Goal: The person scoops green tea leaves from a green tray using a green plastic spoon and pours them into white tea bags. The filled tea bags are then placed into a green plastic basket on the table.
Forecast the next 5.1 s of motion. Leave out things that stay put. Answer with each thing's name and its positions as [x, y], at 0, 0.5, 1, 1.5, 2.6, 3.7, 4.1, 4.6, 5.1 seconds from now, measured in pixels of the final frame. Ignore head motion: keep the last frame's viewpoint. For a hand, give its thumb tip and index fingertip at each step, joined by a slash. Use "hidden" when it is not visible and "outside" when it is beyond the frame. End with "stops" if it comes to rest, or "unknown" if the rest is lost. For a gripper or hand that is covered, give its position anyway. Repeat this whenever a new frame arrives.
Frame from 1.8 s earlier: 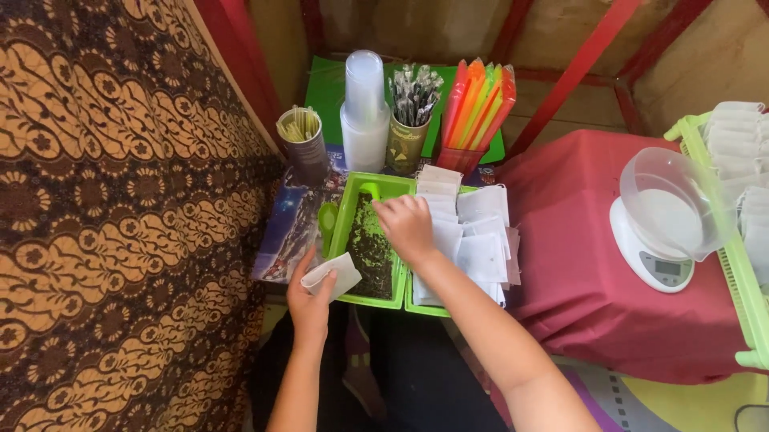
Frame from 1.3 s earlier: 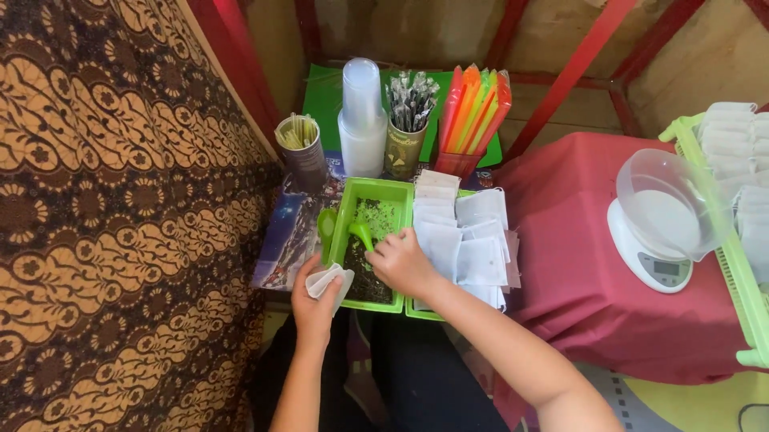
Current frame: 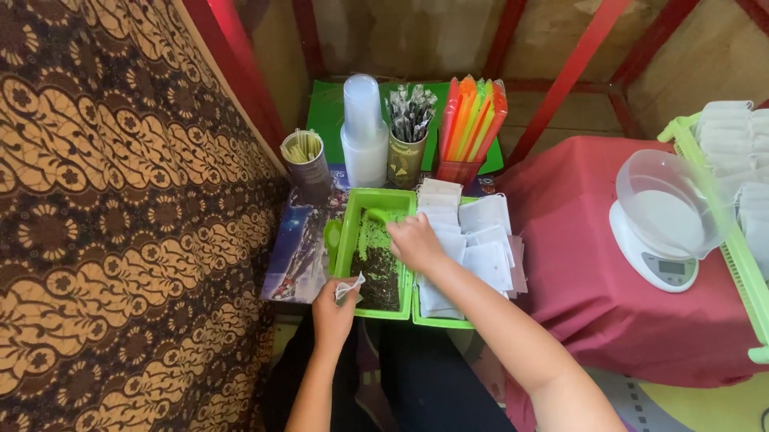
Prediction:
green plastic spoon: [382, 217] [374, 215] [377, 224] [372, 239] [393, 278] [404, 290] [404, 291] [403, 278] [403, 287]
left hand: [356, 291]/[357, 290] [356, 291]/[356, 291] [356, 289]/[354, 290] [357, 290]/[355, 291] [362, 291]/[359, 292] [352, 281]/[351, 277] [353, 280]/[351, 277] [347, 278]/[344, 274] [350, 277]/[340, 275]
right hand: [395, 238]/[389, 237] [378, 228]/[381, 234] [386, 234]/[389, 238] [382, 256]/[389, 261] [404, 290]/[407, 291] [401, 257]/[401, 262] [410, 259]/[407, 261] [427, 251]/[421, 251] [415, 276]/[408, 273]

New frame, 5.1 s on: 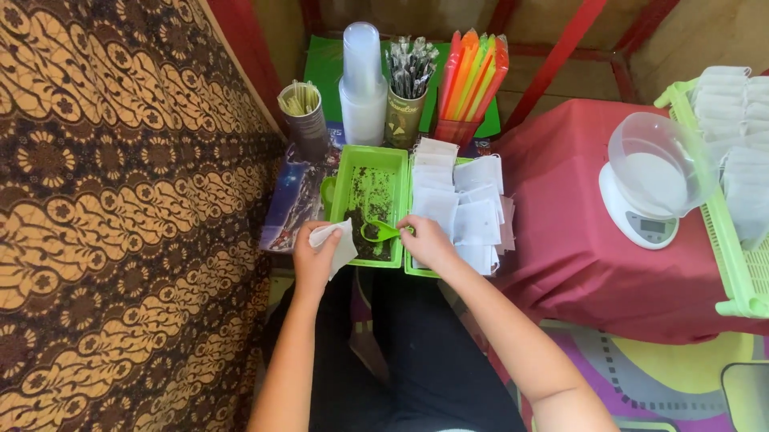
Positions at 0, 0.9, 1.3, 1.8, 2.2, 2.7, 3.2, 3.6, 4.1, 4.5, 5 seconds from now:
green plastic spoon: [384, 232] [378, 247] [378, 247] [378, 247] [378, 247] [378, 247] [365, 219] [372, 217] [394, 212] stops
white tea bag: [335, 242] [353, 239] [358, 225] [362, 231] [365, 245] [317, 223] [323, 227] [334, 224] [343, 206] stops
left hand: [339, 231]/[329, 229] [364, 252]/[351, 225] [341, 228]/[343, 218] [389, 263]/[357, 204] [391, 258]/[374, 210] [345, 226]/[315, 201] [350, 229]/[315, 207] [361, 225]/[326, 203] [366, 211]/[335, 188] stops
right hand: [402, 233]/[396, 230] [368, 228]/[369, 231] [383, 210]/[377, 215] [367, 239]/[366, 230] [375, 238]/[373, 245] [386, 210]/[376, 209] [380, 250]/[372, 244] [397, 235]/[390, 231] [413, 208]/[403, 212] [405, 209]/[396, 212] [406, 205]/[397, 207]

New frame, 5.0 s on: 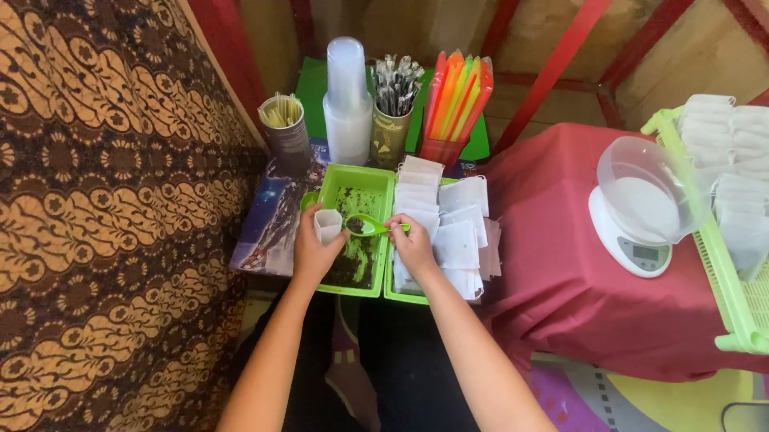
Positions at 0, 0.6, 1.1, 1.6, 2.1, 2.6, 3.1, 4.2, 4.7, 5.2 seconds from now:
green plastic spoon: [373, 227] [370, 231] [374, 229] [370, 224] [357, 221] [351, 229] [339, 230] [350, 269] stops
right hand: [394, 224]/[385, 226] [392, 225]/[381, 227] [395, 221]/[386, 223] [404, 217]/[394, 219] [398, 222]/[388, 222] [380, 237]/[371, 231] [374, 240]/[365, 231] [370, 252]/[369, 253] [367, 258]/[367, 256] [383, 240]/[377, 246]

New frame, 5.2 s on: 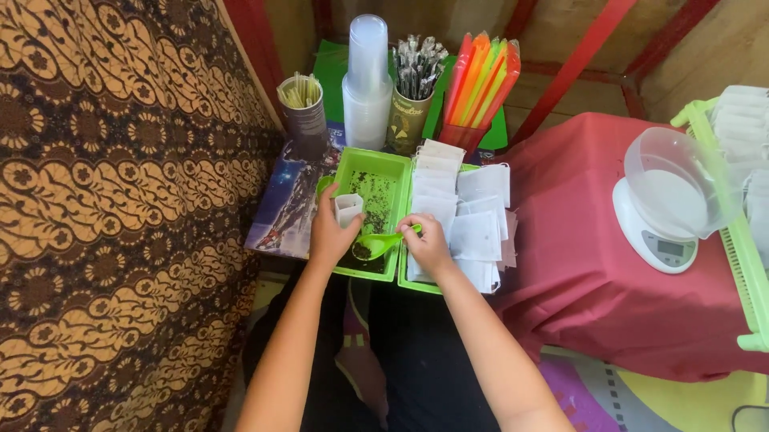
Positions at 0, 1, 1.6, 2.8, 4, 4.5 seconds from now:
green plastic spoon: [381, 244] [398, 207] [362, 194] [362, 225] [362, 232] [365, 246]
left hand: [363, 217]/[335, 186] [363, 219]/[336, 186] [361, 222]/[335, 187] [339, 205]/[323, 187] [324, 202]/[325, 210] [336, 202]/[333, 211]
right hand: [402, 226]/[396, 232] [431, 198]/[419, 200] [379, 209]/[372, 201] [377, 227]/[373, 225] [381, 228]/[376, 227] [378, 233]/[376, 231]

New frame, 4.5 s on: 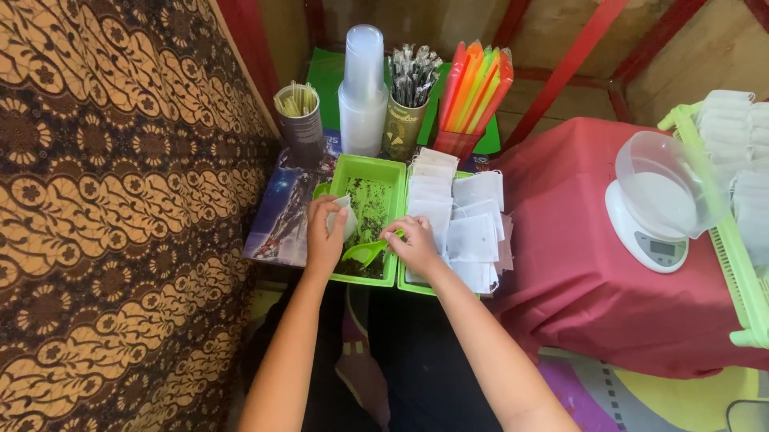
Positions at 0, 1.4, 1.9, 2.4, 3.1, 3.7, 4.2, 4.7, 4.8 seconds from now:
green plastic spoon: [370, 250] [384, 242] [388, 215] [365, 201] [389, 207] [378, 237] [376, 252] [383, 246] [385, 245]
left hand: [341, 207]/[339, 216] [360, 229]/[332, 191] stops
right hand: [383, 236]/[381, 235] [409, 218]/[403, 225] [422, 207]/[412, 203] [386, 209]/[379, 201] [400, 220]/[404, 209] [393, 235]/[386, 234] [392, 243]/[386, 240] [403, 234]/[396, 232] [405, 232]/[399, 230]

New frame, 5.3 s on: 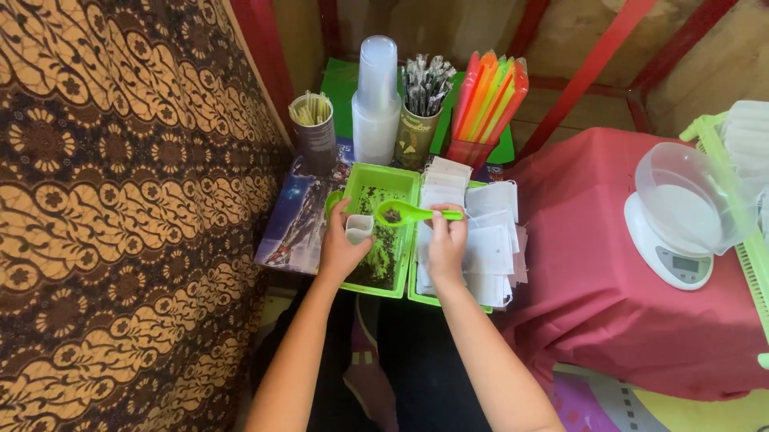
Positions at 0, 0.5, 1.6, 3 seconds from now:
green plastic spoon: [410, 214] [394, 209] [371, 268] [371, 268]
white tea bag: [359, 228] [359, 228] [379, 231] [449, 274]
left hand: [372, 241]/[348, 202] [373, 238]/[347, 203] [367, 221]/[364, 193] [315, 299]/[322, 283]
right hand: [437, 214]/[434, 210] [410, 227]/[405, 222] [391, 249]/[406, 215] [464, 288]/[464, 271]

